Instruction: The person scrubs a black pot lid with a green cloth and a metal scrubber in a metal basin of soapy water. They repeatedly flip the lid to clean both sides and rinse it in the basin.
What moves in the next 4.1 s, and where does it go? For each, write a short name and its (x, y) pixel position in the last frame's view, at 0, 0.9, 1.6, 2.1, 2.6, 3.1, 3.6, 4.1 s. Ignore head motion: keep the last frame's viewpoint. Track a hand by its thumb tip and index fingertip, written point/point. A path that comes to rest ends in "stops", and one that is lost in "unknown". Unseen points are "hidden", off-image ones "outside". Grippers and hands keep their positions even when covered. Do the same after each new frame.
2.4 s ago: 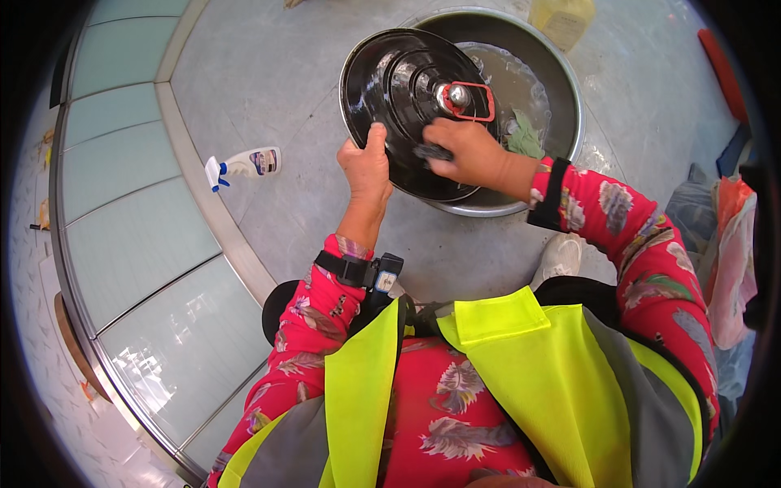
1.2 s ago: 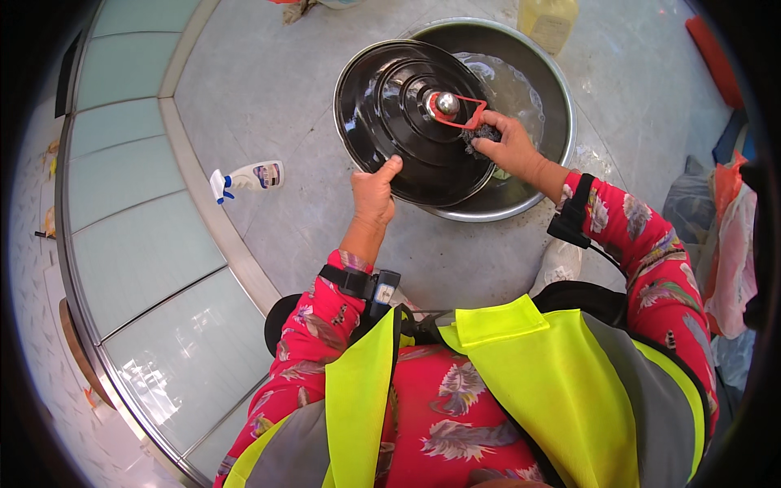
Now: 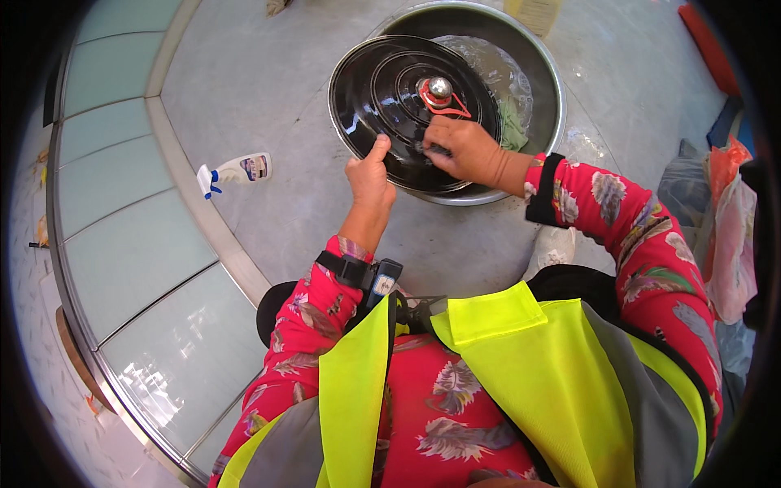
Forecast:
black pot lid with red handle: (414, 115) (391, 94) (401, 98) (408, 117) (404, 119) (409, 117) stops
metal wool scrubber: (434, 149) (437, 145) (467, 101) (472, 122) (463, 87) (406, 110) (403, 107) (425, 81)
left hand: (386, 136)/(379, 130) (356, 131)/(348, 122) (350, 141)/(344, 128) (368, 153)/(364, 141) (367, 140)/(362, 135) (378, 137)/(373, 134) stops
right hand: (439, 153)/(440, 146) (445, 151)/(438, 137) (467, 108)/(466, 95) (479, 125)/(473, 115) (464, 90)/(468, 79) (411, 102)/(408, 90) (408, 105)/(405, 93) (419, 94)/(417, 83)

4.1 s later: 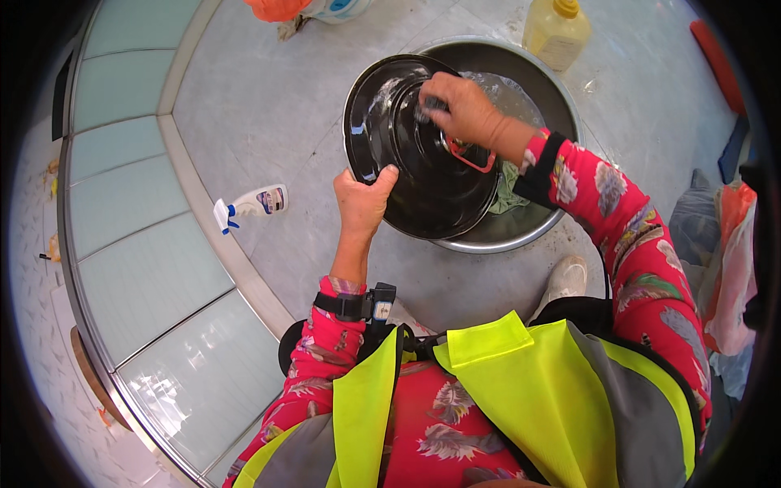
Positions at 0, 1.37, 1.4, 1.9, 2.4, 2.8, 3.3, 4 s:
metal wool scrubber: (433, 106) (451, 184) (452, 182) (479, 165) (454, 196) (455, 182) (471, 190) (498, 127)
left hand: (393, 166)/(389, 166) (385, 167)/(376, 162) stops
right hand: (427, 120)/(425, 109) (440, 177)/(448, 170) (443, 175)/(451, 167) (466, 169)/(468, 159) (456, 195)/(439, 182) (452, 180)/(457, 168) (467, 184)/(469, 177) (485, 128)/(491, 121)

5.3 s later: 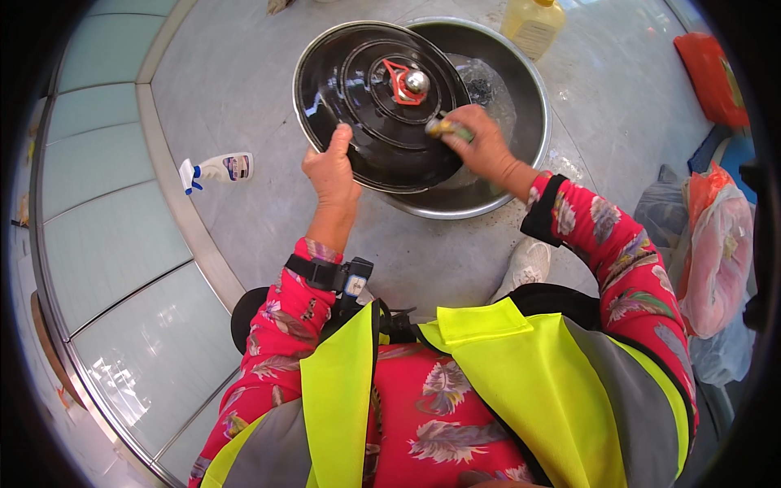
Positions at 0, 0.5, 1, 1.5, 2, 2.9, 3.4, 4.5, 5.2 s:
black pot lid with red handle: (382, 107) (379, 86) (370, 63) (352, 63) (369, 81) (377, 83) (381, 83) (373, 81) (372, 80)
green cloth: (451, 129) (502, 118) (493, 144) (502, 156) (374, 142) (478, 117) (521, 111) stops
left hand: (345, 125)/(338, 119) (305, 121)/(303, 107) (281, 115)/(285, 99) (279, 104)/(280, 94) (303, 105)/(315, 100) (285, 108)/(296, 100) stops
right hand: (445, 135)/(446, 118) (496, 94)/(501, 82) (499, 150)/(489, 134) (489, 154)/(482, 141) (399, 168)/(386, 152) (461, 119)/(472, 104) (439, 138)/(450, 126) (438, 126)/(451, 122) (433, 128)/(445, 123)

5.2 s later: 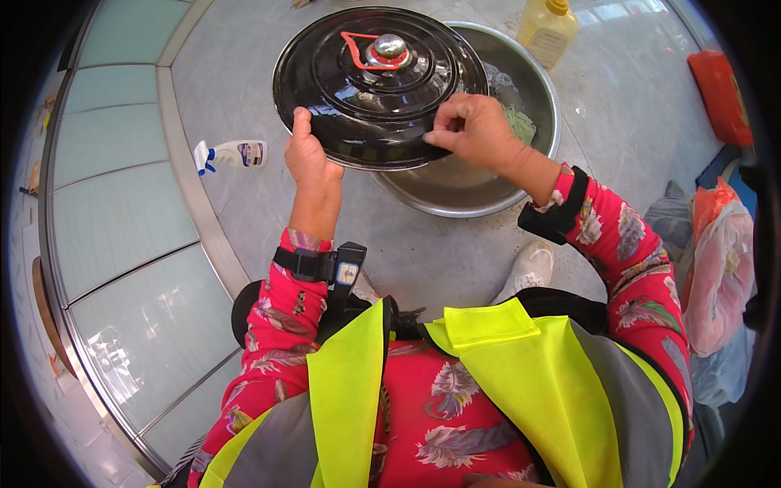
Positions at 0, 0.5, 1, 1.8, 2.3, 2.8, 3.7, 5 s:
black pot lid with red handle: (381, 88) (382, 89) (407, 77) (402, 62) (406, 60) (410, 57) (412, 53) (411, 46)
left hand: (298, 106)/(309, 101) (298, 109)/(310, 102) (296, 99)/(312, 87) (408, 130)/(399, 114) (413, 137)/(404, 110) (412, 133)/(408, 112) (414, 133)/(403, 102) (412, 130)/(384, 88)
right hand: (435, 138)/(447, 133) (441, 133)/(451, 128) (493, 73)/(478, 63) (491, 68)/(481, 53) (494, 67)/(484, 49) (497, 65)/(487, 47) (500, 64)/(490, 44) unknown

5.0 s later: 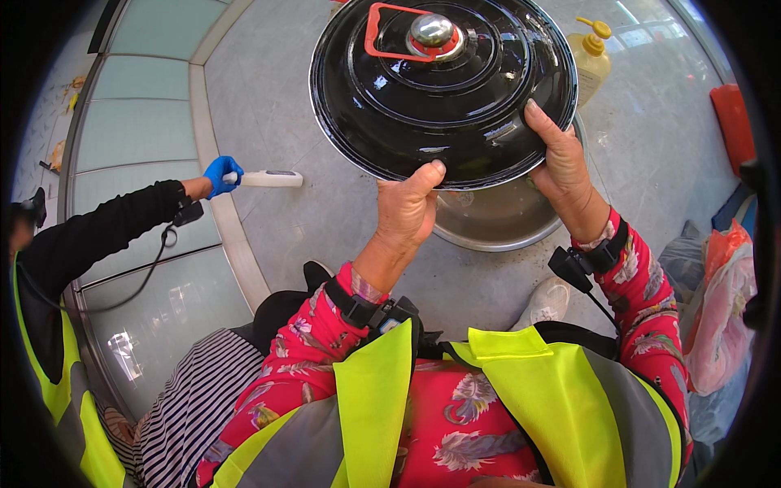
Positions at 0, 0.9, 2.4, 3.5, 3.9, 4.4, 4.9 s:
black pot lid with red handle: (443, 83) (447, 98) (472, 116) (471, 136) stops
left hand: (439, 166)/(415, 122) (435, 162)/(442, 134) (408, 158)/(410, 144) (393, 143)/(390, 135) stops

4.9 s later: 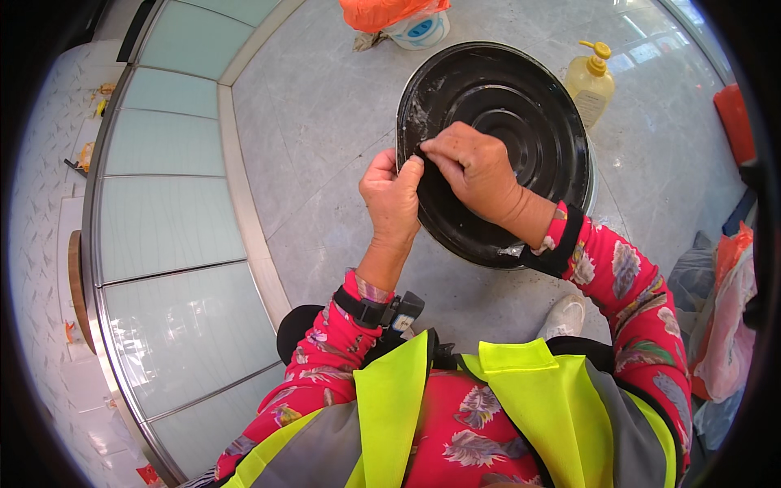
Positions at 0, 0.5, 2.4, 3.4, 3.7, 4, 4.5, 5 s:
black pot lid with red handle: (493, 154) (492, 156) (438, 165) (477, 181) (472, 186) (474, 186) (468, 190) (472, 184)
metal wool scrubber: hidden hidden (539, 162) (551, 149) stops
green cloth: hidden hidden hidden (490, 127) (465, 174) (469, 117) (508, 225) (442, 222)
left hand: (416, 157)/(414, 149) (417, 158)/(414, 151) (376, 165)/(374, 165) (438, 189)/(437, 166) (429, 190)/(426, 163) (430, 194)/(430, 167) (414, 180)/(413, 165) (418, 178)/(419, 170)
right hand: (438, 156)/(432, 147) (438, 159)/(428, 151) (544, 184)/(538, 173) (486, 116)/(497, 102) (474, 185)/(472, 159) (473, 125)/(471, 103) (511, 220)/(506, 198) (456, 240)/(442, 222)

